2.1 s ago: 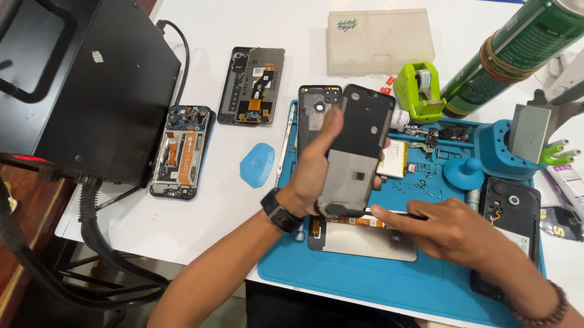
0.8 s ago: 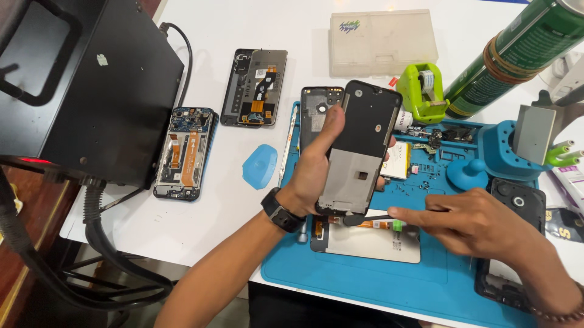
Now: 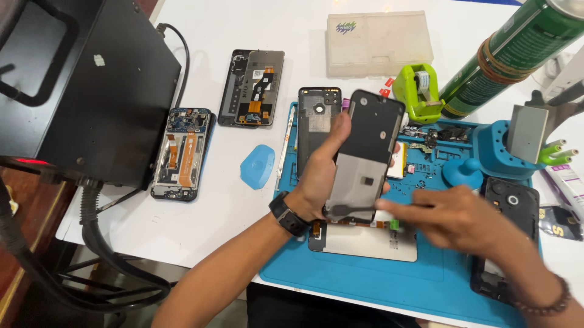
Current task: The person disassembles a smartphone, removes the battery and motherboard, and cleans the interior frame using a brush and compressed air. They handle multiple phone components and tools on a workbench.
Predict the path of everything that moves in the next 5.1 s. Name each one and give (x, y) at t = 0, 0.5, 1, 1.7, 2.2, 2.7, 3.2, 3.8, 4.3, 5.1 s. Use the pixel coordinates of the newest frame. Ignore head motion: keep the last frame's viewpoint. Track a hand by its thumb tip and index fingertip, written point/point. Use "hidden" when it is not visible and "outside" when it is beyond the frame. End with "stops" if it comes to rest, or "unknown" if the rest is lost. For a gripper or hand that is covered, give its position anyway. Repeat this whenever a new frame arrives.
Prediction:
black and silver phone mid-frame: (364, 157) (349, 148) (353, 152) (378, 181) (373, 174) (376, 180) (378, 180) (381, 190) (383, 193) (372, 183)
black cleaning brush: (383, 210) (401, 210) (398, 214) (414, 180) (408, 184) (404, 199) (399, 206) (441, 157) (442, 159) (414, 183)
left hand: (340, 112)/(387, 118) (324, 106)/(375, 111) (333, 113)/(385, 121) (331, 129)/(394, 133) (321, 125)/(390, 124) (333, 131)/(391, 134) (335, 129)/(392, 128) (364, 148)/(409, 165) (371, 152)/(398, 161) (359, 142)/(385, 155)
right hand: (422, 219)/(381, 201) (429, 226)/(388, 203) (430, 228)/(389, 209) (439, 209)/(409, 187) (429, 224)/(400, 200) (426, 227)/(392, 205) (436, 217)/(403, 197) (449, 184)/(433, 159) (453, 181)/(438, 158) (445, 196)/(423, 176)

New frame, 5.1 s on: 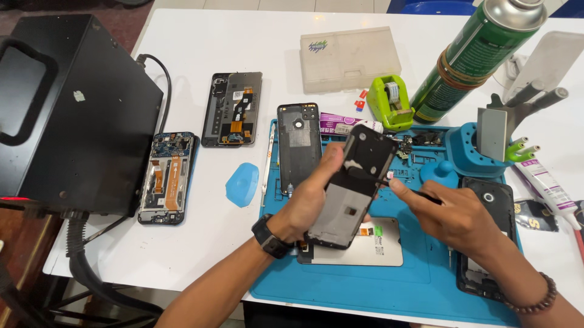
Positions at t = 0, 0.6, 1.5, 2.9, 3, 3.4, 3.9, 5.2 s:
black and silver phone mid-frame: (352, 188) (355, 181) (354, 178) (345, 172) (351, 175) stops
black cleaning brush: (394, 185) (370, 224) (378, 219) (366, 229) (370, 221) (366, 231) stops
left hand: (336, 150)/(363, 160) (334, 143)/(370, 144) (332, 139)/(374, 142) (319, 133)/(371, 135) (326, 138)/(368, 131) (325, 140)/(360, 132) (326, 139)/(360, 129) (326, 136)/(369, 133)
right hand: (424, 195)/(401, 178) (408, 227)/(377, 211) (409, 232)/(373, 219) (405, 240)/(369, 225) (407, 234)/(369, 220) (402, 234)/(367, 221) (400, 243)/(368, 228) (402, 242)/(366, 223)

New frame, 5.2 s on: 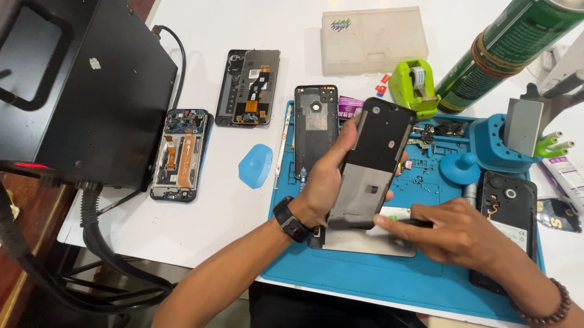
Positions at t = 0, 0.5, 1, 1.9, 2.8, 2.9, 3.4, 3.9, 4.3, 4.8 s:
black and silver phone mid-frame: (370, 165) (367, 161) (369, 162) (371, 164) (372, 165) (374, 167) (374, 167) (368, 160) (360, 154) (358, 153)
black cleaning brush: (381, 223) (381, 222) (387, 218) (381, 226) (384, 225) (383, 223) (388, 213) (355, 276) (345, 260) (340, 250)
left hand: (348, 122)/(392, 122) (339, 119)/(392, 124) (344, 118)/(397, 126) (344, 125)/(386, 121) (348, 123)/(401, 134) (349, 124)/(400, 136) (350, 125)/(404, 135) (338, 121)/(396, 128) (324, 117)/(387, 133) (320, 117)/(382, 131)
right hand: (417, 236)/(382, 216) (413, 229)/(386, 209) (417, 234)/(382, 214) (417, 234)/(384, 217) (419, 236)/(383, 220) (417, 231)/(384, 217) (413, 221)/(390, 207) (362, 247)/(353, 222) (363, 232)/(342, 210) (363, 230)/(341, 207)

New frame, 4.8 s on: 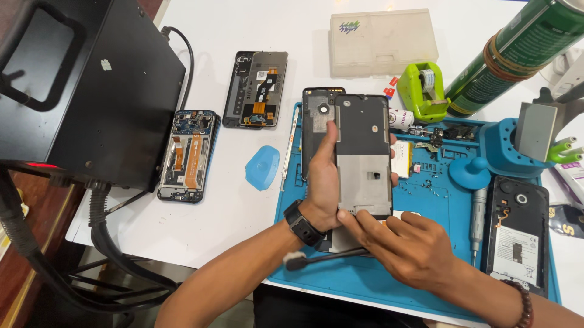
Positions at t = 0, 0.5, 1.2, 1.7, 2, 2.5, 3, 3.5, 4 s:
black and silver phone mid-frame: (364, 156) (362, 156) (363, 157) (362, 155) (363, 156) (376, 167) (379, 174) (362, 161) (352, 113)
black cleaning brush: (345, 254) (346, 247) (347, 249) (348, 254) (357, 255) (430, 154) (435, 141) (503, 115) hidden
left hand: (326, 119)/(390, 134) (324, 118)/(387, 133) (324, 119)/(389, 134) (323, 120)/(384, 128) (327, 119)/(387, 123) (348, 129)/(381, 121) (360, 138)/(387, 122) (337, 122)/(381, 118) (319, 61)/(388, 77)
right hand: (369, 234)/(347, 210) (369, 235)/(347, 210) (368, 237)/(350, 211) (368, 244)/(353, 217) (375, 238)/(367, 221) (399, 184)/(409, 147) (422, 159)/(414, 160) (493, 155)/(487, 160) (363, 219)/(368, 192)

